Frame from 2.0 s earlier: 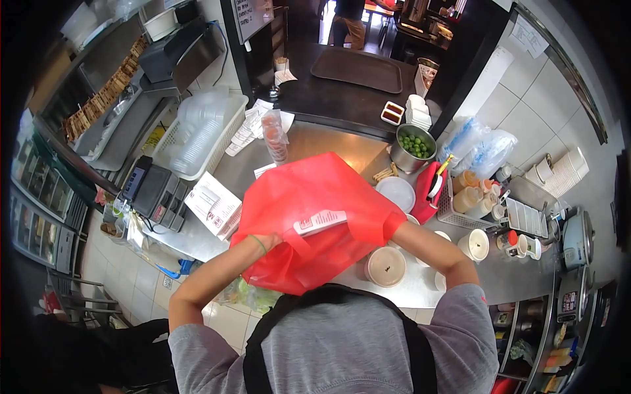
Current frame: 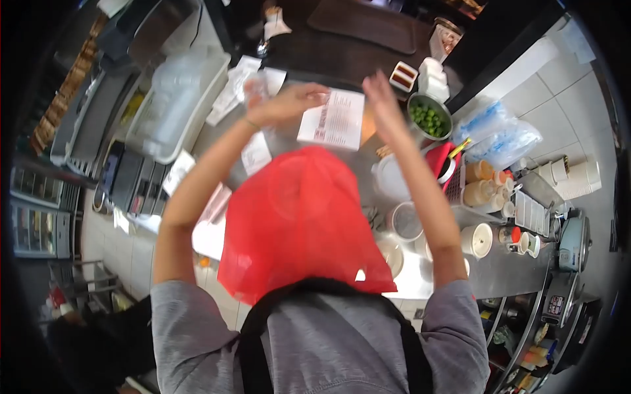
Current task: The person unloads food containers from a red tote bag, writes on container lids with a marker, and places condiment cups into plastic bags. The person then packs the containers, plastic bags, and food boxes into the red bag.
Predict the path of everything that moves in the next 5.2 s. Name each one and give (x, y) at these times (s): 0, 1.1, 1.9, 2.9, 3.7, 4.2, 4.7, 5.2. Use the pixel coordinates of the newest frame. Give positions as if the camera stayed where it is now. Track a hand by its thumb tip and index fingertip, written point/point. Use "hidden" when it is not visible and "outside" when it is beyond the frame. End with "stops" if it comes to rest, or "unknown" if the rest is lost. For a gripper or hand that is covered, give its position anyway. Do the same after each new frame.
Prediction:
red tote bag: (301, 225) (300, 232) (300, 223) (295, 223) (281, 247) (278, 255) (265, 255) (273, 250)
white Mann Hann food box: (332, 119) (333, 135) stops
paper tub with tan lid: (389, 258) (389, 258) (389, 258) (389, 258) (377, 263) (260, 253) (241, 247) (259, 304)
left hand: (322, 99)/(328, 94) (265, 226)/(274, 215) (268, 231)/(276, 221) (269, 231)/(277, 221) (217, 276)/(199, 255) (221, 297)/(210, 244) (206, 291)/(178, 236) (196, 285)/(184, 235)
right hand: (364, 81)/(375, 72) (333, 198)/(333, 183) (310, 182)/(316, 172) (299, 210)/(300, 202) (369, 279)/(377, 242) (267, 266)/(248, 223) (242, 259)/(239, 231) (312, 283)/(287, 268)

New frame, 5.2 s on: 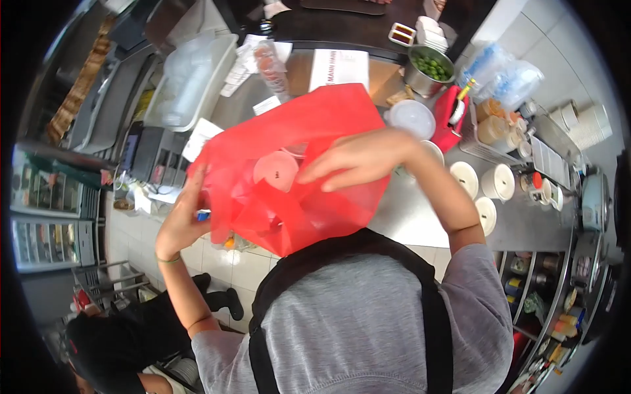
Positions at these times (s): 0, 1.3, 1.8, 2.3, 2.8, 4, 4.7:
red tote bag: (291, 167) (274, 163) (301, 166) (301, 161) (297, 160) (298, 170) (297, 174)
white lidded paper tub: (463, 180) (337, 163) (284, 133) (279, 143) (262, 180) (274, 173) (274, 173)
left hand: (213, 218)/(203, 159) (214, 194)/(227, 100) (261, 187)/(278, 158) (292, 223)/(314, 188) (304, 232)/(328, 199) (310, 192)/(306, 188) (322, 195)/(325, 178)
right hand: (332, 188)/(306, 178) (362, 195)/(320, 110) (300, 155)/(274, 110) (280, 163)/(272, 120) (268, 198)/(251, 161) (333, 186)/(328, 185) (284, 177)/(289, 173)

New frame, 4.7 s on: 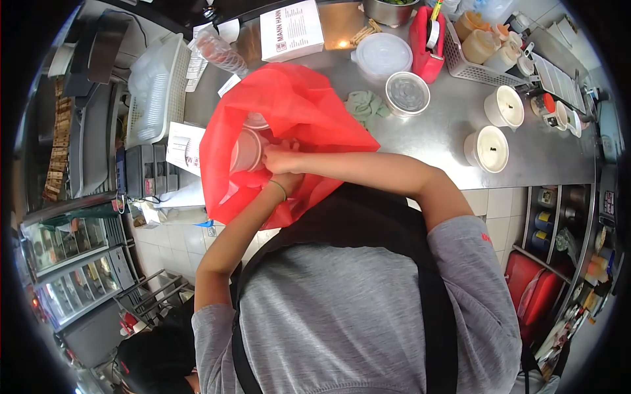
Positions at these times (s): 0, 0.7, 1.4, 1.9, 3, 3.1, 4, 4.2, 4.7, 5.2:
tub of dark food with clear lid: (407, 94) (407, 94) (328, 102) (265, 165) (299, 164) stops
green cloth: (367, 106) (367, 106) (367, 106) (367, 106) (383, 127) (373, 121) hidden hidden hidden hidden
clear plastic bin of bags: hidden hidden hidden hidden hidden hidden hidden hidden (496, 157) (494, 172)
left hand: (303, 158)/(301, 140) (301, 163)/(291, 144) (312, 200)/(301, 169) (311, 204)/(321, 179) (374, 110)/(372, 109) (373, 104)/(370, 103) (501, 174)/(500, 165) (500, 165)/(494, 158) (500, 160)/(494, 154) (508, 184)/(510, 179)
right hand: (262, 150)/(268, 144) (303, 134)/(307, 141) (345, 128)/(321, 55) (281, 185)/(254, 148) (393, 140)/(396, 130) (416, 193)/(409, 183) (492, 177)/(488, 172) (491, 157)/(486, 148) (498, 161)/(489, 155) (497, 191)/(493, 187)

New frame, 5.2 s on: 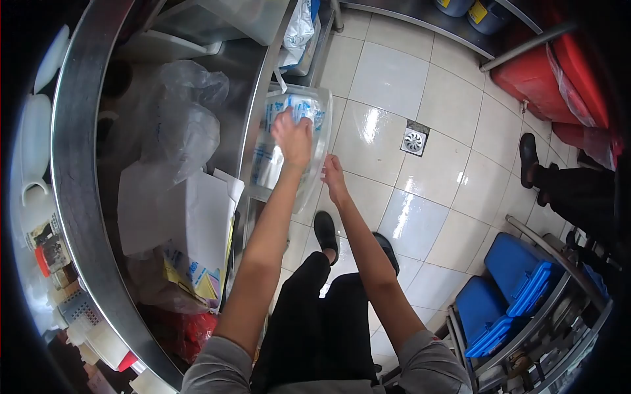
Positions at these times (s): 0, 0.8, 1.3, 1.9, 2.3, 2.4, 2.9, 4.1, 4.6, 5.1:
clear plastic bin of bags: (289, 146) (291, 145) (291, 140) (270, 138) hidden hidden hidden hidden hidden hidden
clear plastic bag: hidden (300, 132) (311, 161) (295, 272) (290, 276) (292, 328) outside outside outside outside
left hand: (312, 124)/(301, 116) (293, 128)/(288, 130) (283, 192)/(285, 176) (269, 274)/(268, 269) (274, 300)/(269, 298) (263, 340)/(247, 333) outside outside outside outside
right hand: (327, 151)/(320, 155) (314, 132)/(311, 126) (296, 139)/(292, 135) (271, 160)/(273, 152) (263, 254)/(269, 264) (289, 314)/(285, 316) outside outside outside unknown

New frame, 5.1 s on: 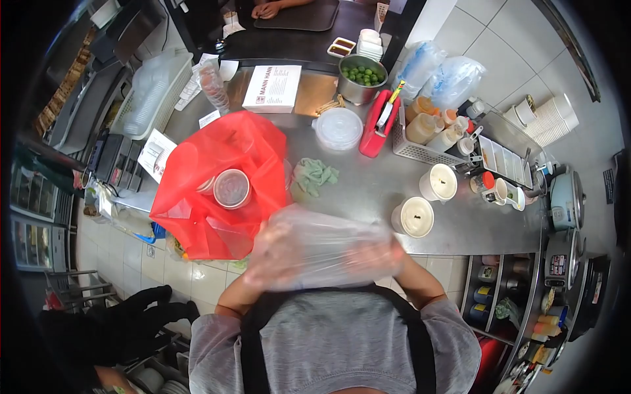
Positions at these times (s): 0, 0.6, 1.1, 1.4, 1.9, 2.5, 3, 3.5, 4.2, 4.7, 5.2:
tub of dark food with clear lid: (232, 188) (232, 188) (227, 192) (232, 197) (341, 210) (343, 198) (349, 203) (355, 206) (354, 190) (351, 198) (353, 194)
clear plastic bag: (323, 248) (339, 206) (348, 209) (346, 217) (342, 229) (347, 190) (350, 216) (367, 203) (359, 180) (380, 192) (373, 181)
left hand: (252, 230)/(263, 238) (332, 216)/(319, 208) (326, 212)/(322, 198) (327, 219)/(320, 200) (330, 227)/(328, 197) (334, 209)/(347, 182) (327, 215)/(321, 217) (321, 195)/(330, 178) (365, 204)/(365, 176) (368, 203)/(373, 180) (375, 194)/(374, 177)
right hand: (391, 264)/(371, 265) (359, 238)/(361, 221) (232, 209)/(222, 176) (243, 214)/(234, 178) (345, 228)/(347, 198) (356, 199)/(354, 191) (375, 222)/(377, 222) (415, 199)/(406, 187) (356, 183)/(351, 173) (366, 204)/(370, 193) (378, 173)/(367, 167)

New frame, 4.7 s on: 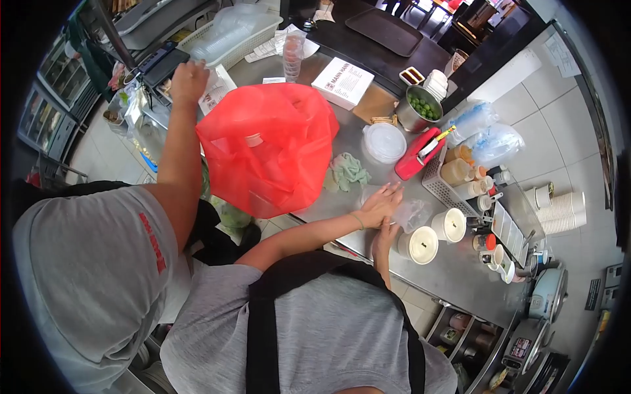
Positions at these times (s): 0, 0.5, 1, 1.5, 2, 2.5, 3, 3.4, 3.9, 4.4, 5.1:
tub of dark food with clear lid: (375, 205) (382, 200) (376, 202) (383, 203) (386, 206) (433, 253) (383, 207) (374, 199) (373, 195) (371, 197) (378, 198)
clear plastic bag: (402, 210) (404, 196) (402, 210) (391, 200) (393, 208) (437, 251) (385, 206) (377, 199) (377, 191) (374, 194) (382, 193)
left hand: (389, 215)/(402, 196) (398, 209)/(403, 194) (389, 202)/(392, 190) (390, 204)/(394, 190) (389, 210)/(387, 202) (422, 227)/(428, 223) (383, 205)/(385, 201) (377, 199)/(381, 194) (377, 195)/(377, 191) (373, 197)/(371, 194) (383, 195)/(382, 190)
right hand: (387, 215)/(392, 208) (414, 188)/(406, 180) (379, 209)/(384, 194) (392, 206)/(391, 213) (408, 215)/(412, 216) (413, 209)/(410, 211) (399, 200)/(401, 199) (389, 199)/(384, 200) (379, 201)/(394, 198) (380, 199)/(393, 192) (388, 200)/(389, 200)

